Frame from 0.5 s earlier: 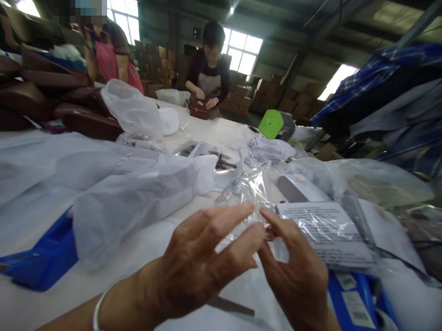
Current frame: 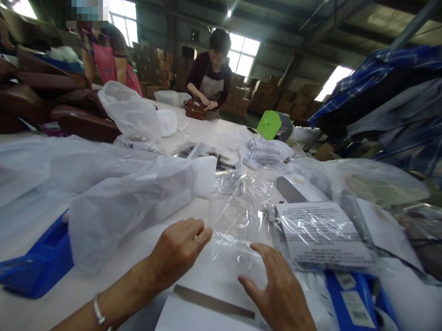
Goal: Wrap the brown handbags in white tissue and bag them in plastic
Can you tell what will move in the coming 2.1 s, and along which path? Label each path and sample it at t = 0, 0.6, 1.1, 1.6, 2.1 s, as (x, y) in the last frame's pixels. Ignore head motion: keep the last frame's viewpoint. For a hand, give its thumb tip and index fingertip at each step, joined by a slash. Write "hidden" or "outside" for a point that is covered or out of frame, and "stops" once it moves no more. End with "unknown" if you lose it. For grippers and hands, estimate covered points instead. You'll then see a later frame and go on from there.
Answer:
clear plastic bag: (236, 213) (227, 219) (230, 214) (227, 214) (222, 213)
left hand: (204, 233)/(208, 237) (192, 232)/(195, 238) (191, 238)/(189, 242) (188, 230)/(185, 228) (178, 219)/(178, 215)
right hand: (248, 265)/(251, 248) (258, 261)/(253, 250) (263, 242)/(268, 242) (269, 251)/(275, 250) (253, 252)/(261, 254)

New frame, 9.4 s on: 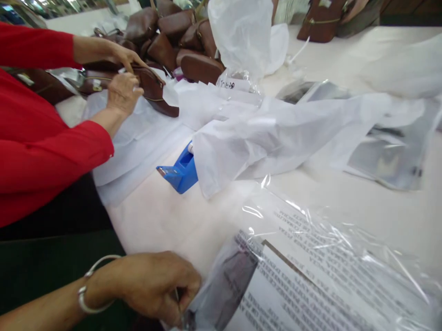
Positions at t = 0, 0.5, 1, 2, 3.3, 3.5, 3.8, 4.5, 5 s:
clear plastic bag: (325, 267) outside hidden hidden outside outside outside outside outside
tissue-wrapped handbag: (311, 294) outside outside outside (295, 326) outside (295, 324) outside outside

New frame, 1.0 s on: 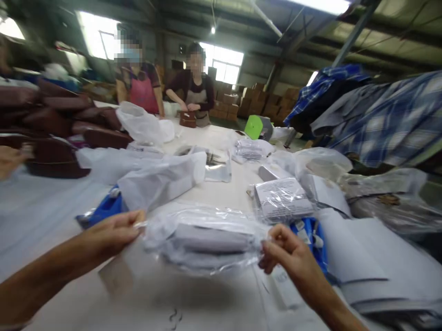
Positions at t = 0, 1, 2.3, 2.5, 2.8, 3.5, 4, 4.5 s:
clear plastic bag: (206, 239) (193, 248) (186, 257) (183, 261) (187, 260) (174, 271) (182, 265) (183, 264)
tissue-wrapped handbag: (207, 243) (204, 245) (198, 252) (194, 255) (199, 253) (194, 258) (189, 262) (187, 265)
white paper tag: (116, 276) hidden (176, 210) (175, 211) (178, 212) hidden hidden hidden
left hand: (149, 224)/(134, 233) (154, 229)/(152, 215) (175, 242)/(173, 242) (177, 245)/(175, 242) (177, 243)/(177, 242) (180, 242)/(180, 240) (183, 238)/(180, 238) (182, 245)/(179, 241)
right hand: (260, 240)/(268, 248) (211, 229)/(207, 227) (199, 236)/(203, 236) (200, 250)/(202, 254) (211, 234)/(214, 240) unknown

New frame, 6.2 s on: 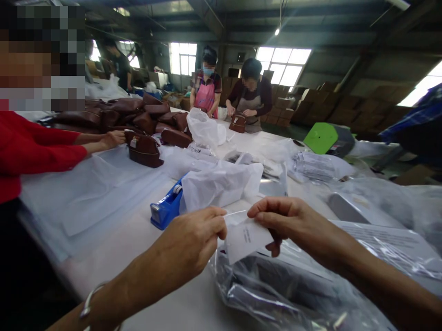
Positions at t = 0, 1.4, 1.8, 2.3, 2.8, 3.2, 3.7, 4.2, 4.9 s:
clear plastic bag: (290, 290) (290, 290) (290, 290) (290, 290) (274, 269) (274, 269) (271, 271) (265, 263) (258, 265)
tissue-wrapped handbag: (287, 292) (287, 292) (287, 292) (287, 292) (287, 292) (287, 292) (287, 292) (287, 292) (254, 277)
white paper tag: (247, 237) (231, 234) (246, 246) (241, 249) (232, 226) (239, 232) (246, 222) (234, 245) (227, 241)
left hand: (215, 232)/(227, 239) (209, 229)/(235, 201) (207, 230)/(237, 215) (229, 238)/(223, 238) (224, 219)/(217, 227) (227, 221)/(221, 226) (229, 220)/(232, 225) (218, 212)/(236, 201) (217, 225)/(242, 218)
right hand: (255, 218)/(251, 222) (232, 222)/(235, 237) (247, 232)/(252, 243) (232, 242)/(236, 232) (242, 272)/(239, 276) (253, 268)/(248, 270) (237, 234)/(235, 242) (233, 251)/(242, 259) (233, 260)/(230, 266)

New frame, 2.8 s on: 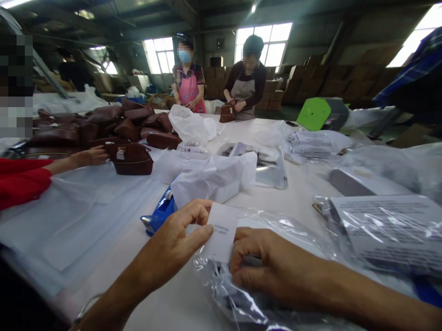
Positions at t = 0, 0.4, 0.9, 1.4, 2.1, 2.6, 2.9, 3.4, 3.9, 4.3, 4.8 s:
clear plastic bag: (276, 271) (277, 270) (272, 276) (266, 265) (259, 268) (254, 272) (260, 272) (278, 269) (280, 293) (285, 304) (296, 298)
tissue-wrapped handbag: (273, 290) (273, 290) (273, 290) (273, 290) (256, 283) (252, 286) (256, 287) (279, 282) (287, 317) outside outside
white paper tag: (222, 232) (232, 237) (236, 224) (229, 250) (222, 246) hidden hidden hidden hidden hidden hidden
left hand: (212, 225)/(204, 237) (217, 226)/(212, 233) (216, 226)/(220, 231) (204, 219)/(223, 203) (202, 236)/(228, 224) (198, 237)/(223, 225) (201, 240)/(225, 227) (202, 230)/(224, 221) outside/(250, 313) (185, 248)/(181, 251) (202, 234)/(195, 230)
right hand: (240, 284)/(235, 290) (252, 276)/(245, 280) (227, 242)/(227, 250) (229, 258)/(239, 266) (230, 267)/(227, 275) (241, 260)/(235, 257) (225, 293)/(218, 305) (214, 292)/(212, 284) outside/(354, 330) outside outside

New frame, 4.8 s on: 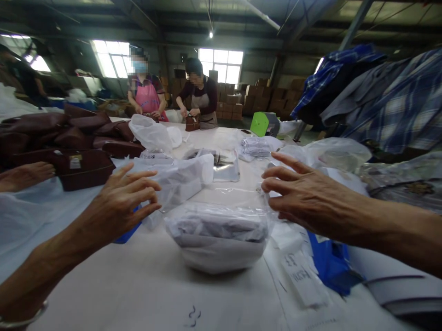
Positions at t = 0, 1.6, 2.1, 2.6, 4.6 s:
clear plastic bag: (218, 230) (184, 273) (198, 273) (204, 253) (228, 205)
tissue-wrapped handbag: (218, 239) hidden (212, 269) (202, 258) (229, 214)
left hand: (158, 207)/(154, 206) (183, 230)/(191, 234) (185, 234)/(190, 237) (187, 224)/(187, 225) (188, 158)/(189, 162)

